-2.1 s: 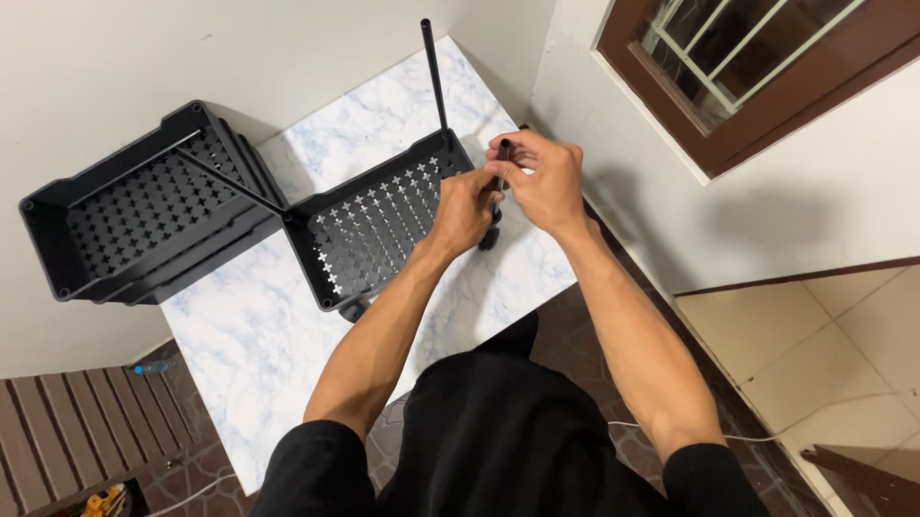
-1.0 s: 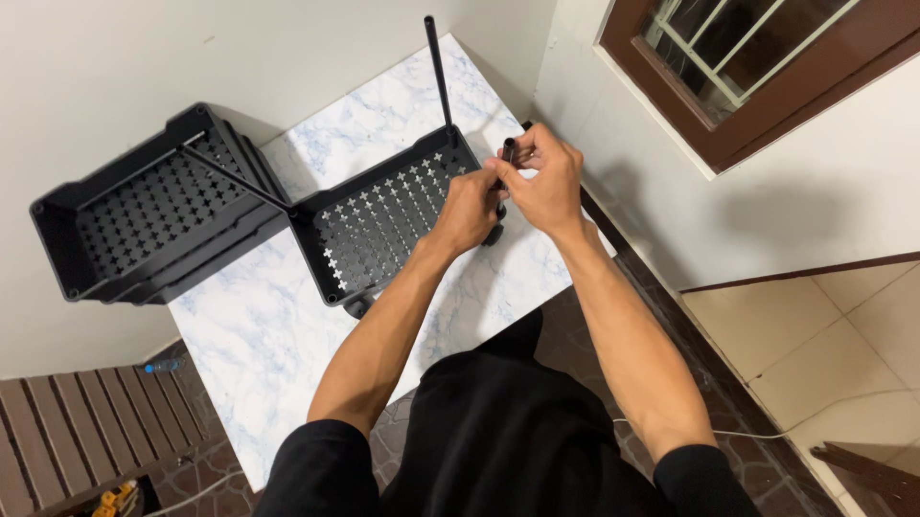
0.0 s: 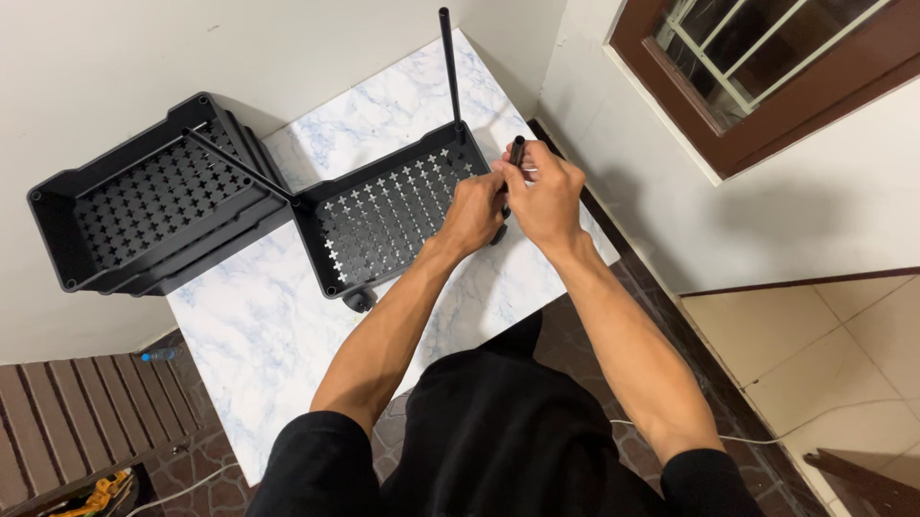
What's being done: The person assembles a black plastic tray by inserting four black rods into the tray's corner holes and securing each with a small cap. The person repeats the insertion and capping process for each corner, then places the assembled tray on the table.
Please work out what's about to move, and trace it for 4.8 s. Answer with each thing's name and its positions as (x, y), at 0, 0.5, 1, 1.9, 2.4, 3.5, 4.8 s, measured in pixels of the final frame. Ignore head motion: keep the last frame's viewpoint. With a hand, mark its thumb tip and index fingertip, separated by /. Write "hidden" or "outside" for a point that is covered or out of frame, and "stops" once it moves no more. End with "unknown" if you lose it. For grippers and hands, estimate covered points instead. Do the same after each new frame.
left hand: (501, 196)/(507, 187) (510, 197)/(509, 185) (495, 243)/(505, 192) (512, 217)/(510, 173) (513, 215)/(510, 173) (584, 131)/(536, 163) (575, 143)/(527, 147)
right hand: (500, 161)/(510, 152) (504, 167)/(509, 158) (508, 174)/(505, 163) (508, 155)/(515, 147) (515, 154)/(516, 143) (501, 213)/(509, 211) (500, 216)/(505, 208)

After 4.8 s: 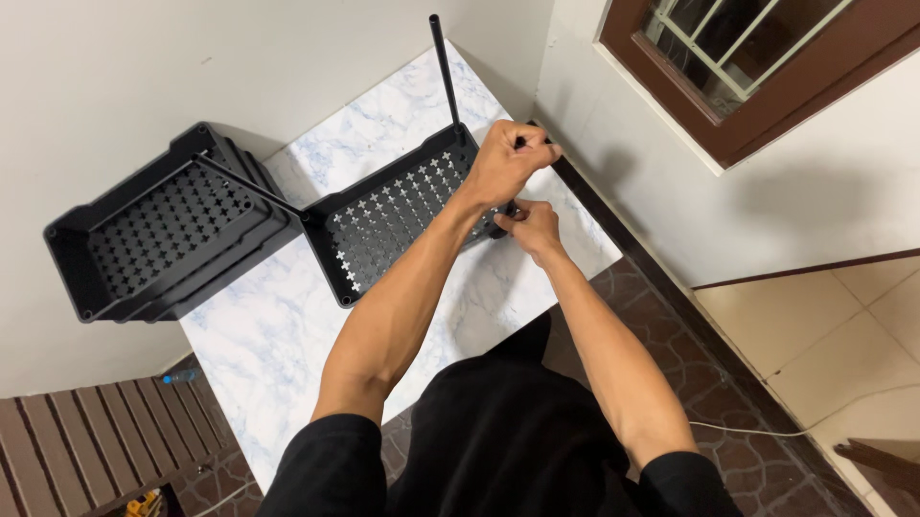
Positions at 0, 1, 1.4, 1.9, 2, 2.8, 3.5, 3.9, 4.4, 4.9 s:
black perforated tray with wheels and posts: (407, 218) (404, 221) (437, 196) (454, 128) (451, 130) (386, 168) (372, 186) stops
black rod: (515, 172) (493, 169) (449, 133) (376, 120) (375, 127) (307, 225) (338, 252) (344, 248) (328, 254) (334, 248)
left hand: (559, 146)/(512, 151) (514, 105)/(476, 138) (364, 66)/(378, 108) (318, 104)/(309, 129) (330, 110)/(313, 134) (266, 253)/(250, 248) (354, 243)/(346, 268) (366, 227)/(357, 264) (370, 233)/(355, 238) (376, 217)/(362, 228)
right hand: (496, 220)/(501, 212) (495, 225)/(514, 191) (492, 192)/(518, 135) (488, 147)/(531, 56) (484, 148)/(525, 57) (405, 198)/(411, 99) (410, 231)/(402, 129) (408, 231)/(402, 128) (401, 230)/(403, 124) (388, 234)/(405, 125)

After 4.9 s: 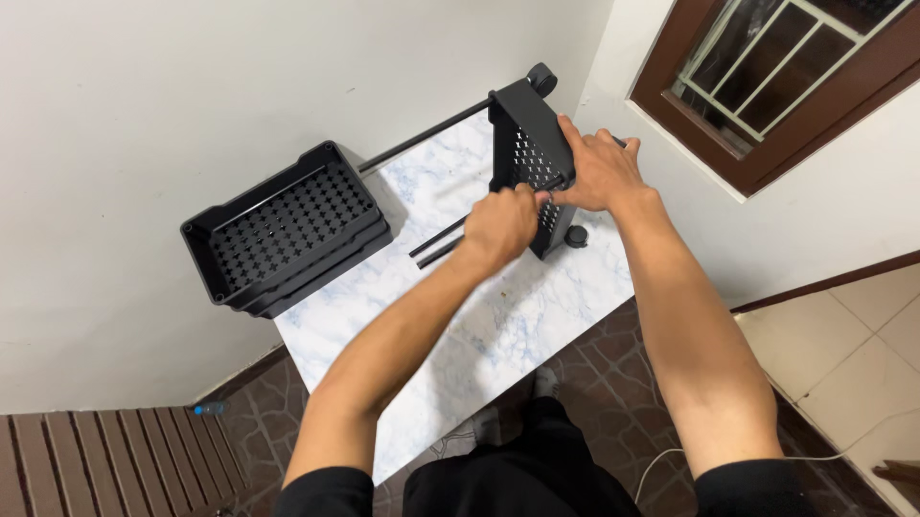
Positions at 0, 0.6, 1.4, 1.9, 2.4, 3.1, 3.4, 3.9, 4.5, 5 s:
left hand: (540, 193)/(515, 208) (545, 181)/(521, 209) (538, 205)/(511, 212) (529, 191)/(503, 223) (530, 184)/(514, 233) (538, 178)/(510, 202) (534, 185)/(506, 214) (536, 185)/(513, 225) (535, 190)/(520, 214) (543, 194)/(518, 196)

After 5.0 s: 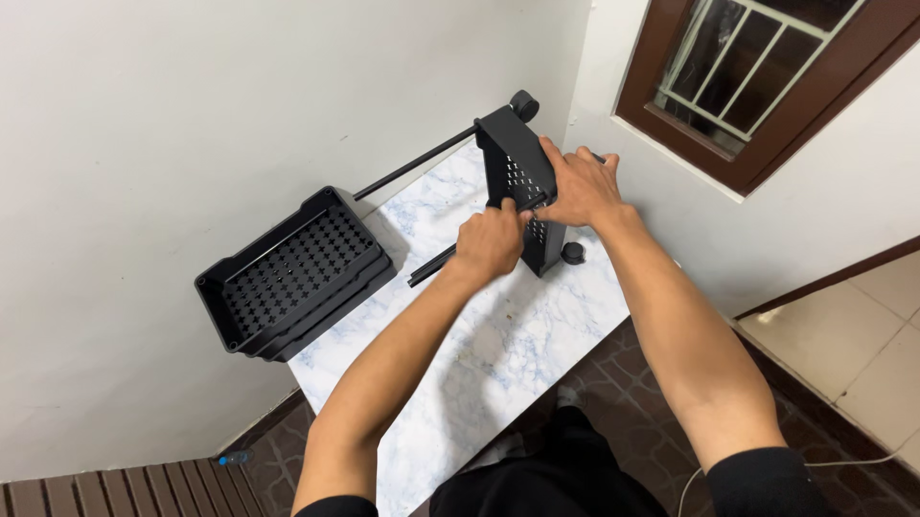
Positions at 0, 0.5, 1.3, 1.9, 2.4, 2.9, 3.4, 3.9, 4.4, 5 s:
left hand: (529, 210)/(506, 215) (529, 214)/(504, 226) (523, 198)/(502, 217) (531, 202)/(506, 214) (533, 220)/(505, 236) (532, 214)/(505, 234) (531, 210)/(516, 224) (526, 208)/(509, 254) (537, 211)/(509, 225) (534, 217)/(506, 229)

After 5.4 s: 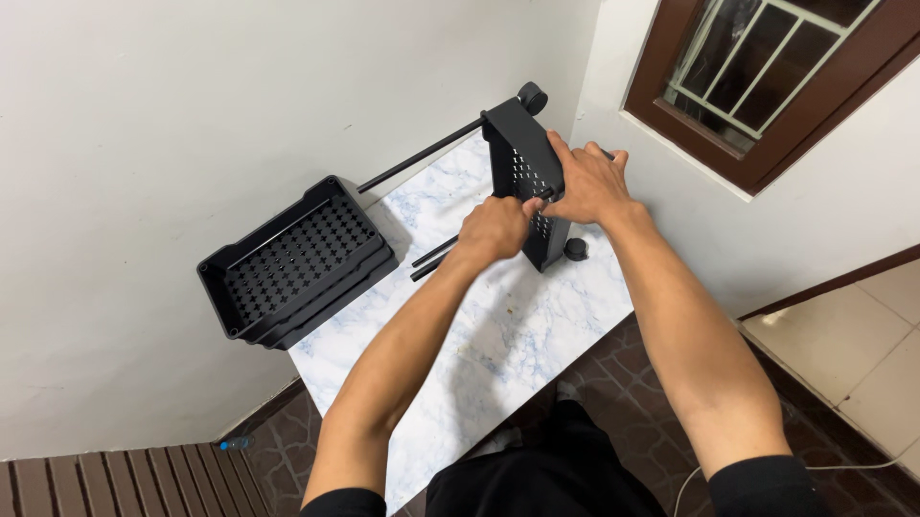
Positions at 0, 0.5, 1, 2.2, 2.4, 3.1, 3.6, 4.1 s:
left hand: (539, 198)/(515, 225) (536, 196)/(513, 239) (541, 197)/(515, 210) (543, 204)/(514, 214) (538, 196)/(517, 234) (548, 201)/(527, 235) (543, 198)/(517, 200) (548, 203)/(521, 216)

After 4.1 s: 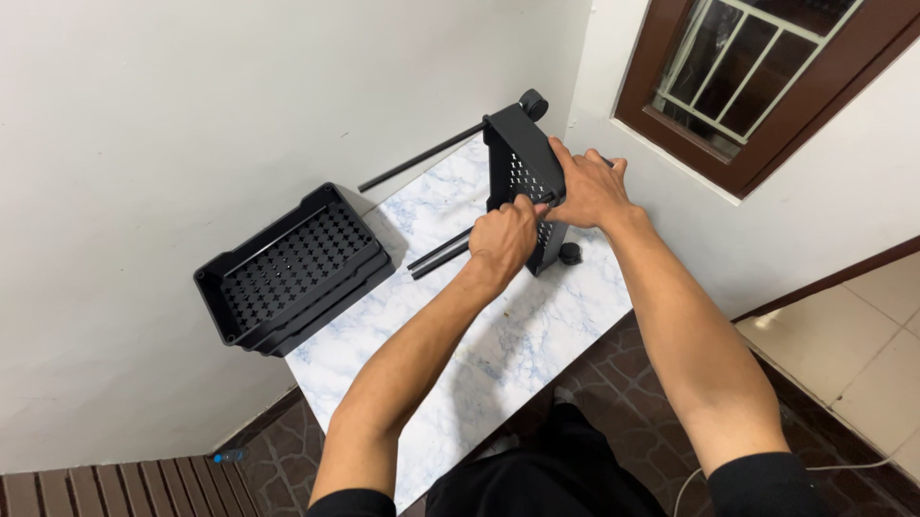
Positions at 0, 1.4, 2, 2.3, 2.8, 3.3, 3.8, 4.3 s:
black perforated tray with wheels and posts: (525, 187) (528, 185) (553, 193) (560, 204) (551, 217) (546, 231) stops
black rod: (483, 238) (480, 229) (544, 155) (592, 140) (631, 157) (647, 177) (658, 178) (658, 178)
left hand: (544, 206)/(518, 220) (511, 281)/(511, 271) (498, 255)/(477, 257) (509, 261)/(496, 258) (490, 260)/(476, 250) (487, 269)/(472, 261) (483, 282)/(471, 281) (369, 354)/(374, 357)
right hand: (539, 221)/(557, 139) (543, 202)/(561, 139) (610, 164)/(621, 122) (634, 167)/(629, 138) (636, 195)/(625, 180) (625, 210)/(619, 207) (615, 226)/(630, 225) (427, 302)/(433, 300)

